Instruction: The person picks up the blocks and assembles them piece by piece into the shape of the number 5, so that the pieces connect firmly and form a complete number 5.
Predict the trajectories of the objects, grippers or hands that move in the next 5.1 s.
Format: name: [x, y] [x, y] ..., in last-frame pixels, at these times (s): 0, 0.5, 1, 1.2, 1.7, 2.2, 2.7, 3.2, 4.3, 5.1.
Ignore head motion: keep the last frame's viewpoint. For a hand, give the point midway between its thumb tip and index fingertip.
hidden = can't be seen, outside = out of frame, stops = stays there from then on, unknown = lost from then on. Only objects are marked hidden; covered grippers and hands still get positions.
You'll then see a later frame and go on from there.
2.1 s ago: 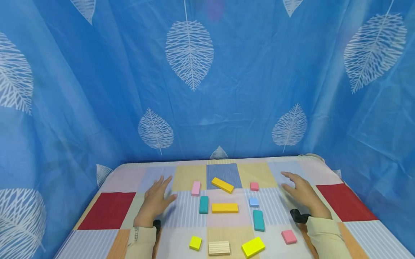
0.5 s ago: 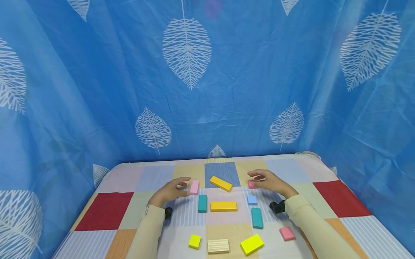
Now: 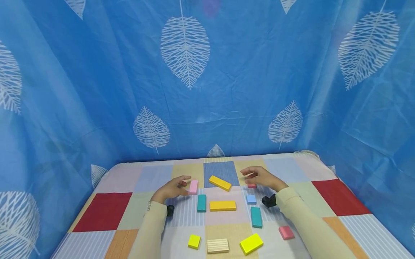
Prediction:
right hand: [243, 178] [240, 179] [238, 179] [236, 180] [231, 184] [229, 188] [230, 188] [231, 184] stops

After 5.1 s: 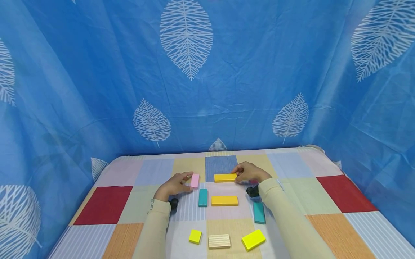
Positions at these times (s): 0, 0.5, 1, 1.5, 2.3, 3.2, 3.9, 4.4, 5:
light pink rectangular block: [195, 181] [195, 181] [195, 181] [195, 180] [204, 179] [210, 181] stops
left hand: [193, 182] [193, 181] [193, 181] [194, 182] [203, 181] [208, 183] stops
right hand: [236, 179] [237, 178] [238, 178] [238, 179] [238, 179] [238, 179] [238, 179] [239, 175] [250, 169]

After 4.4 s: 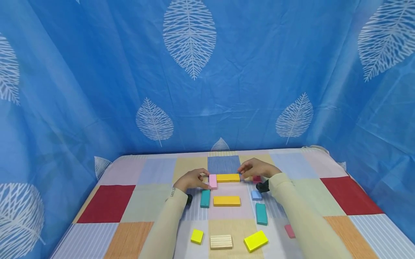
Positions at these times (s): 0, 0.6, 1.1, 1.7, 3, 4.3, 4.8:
small pink square block: [257, 178] [257, 178] [257, 178] [256, 178] [248, 177] [243, 177] [243, 177]
right hand: [241, 176] [253, 169] [262, 175] [261, 180] [252, 178] [247, 177] [248, 177]

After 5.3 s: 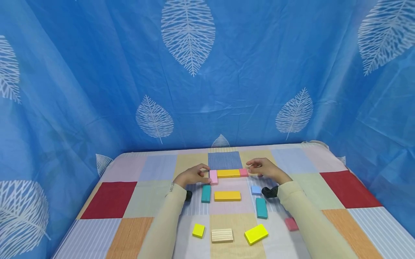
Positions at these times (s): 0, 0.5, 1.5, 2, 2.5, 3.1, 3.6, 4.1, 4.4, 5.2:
left hand: [212, 176] [209, 176] [204, 182] [204, 189] [204, 193] [203, 195] [204, 195] [207, 195] stops
right hand: [249, 169] [251, 168] [248, 168] [243, 174] [237, 181] [237, 191] [239, 196] [240, 197] [242, 196] [245, 195]

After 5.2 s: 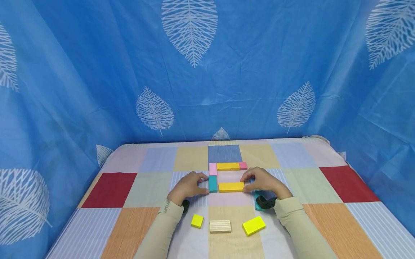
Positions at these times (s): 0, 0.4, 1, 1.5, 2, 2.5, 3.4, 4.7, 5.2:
right hand: [244, 188] [243, 188] [243, 186] [243, 185] [242, 184] [242, 183] [245, 180] [261, 186] [258, 185]

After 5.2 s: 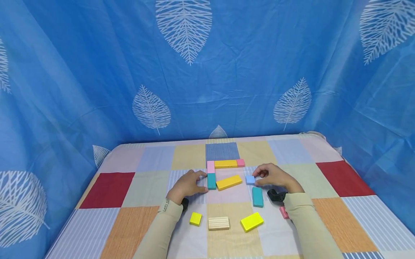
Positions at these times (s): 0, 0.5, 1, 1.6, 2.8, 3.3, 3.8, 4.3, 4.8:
right hand: [256, 182] [253, 181] [252, 182] [251, 182] [254, 174] [254, 169] [256, 178] [261, 192] [264, 200]

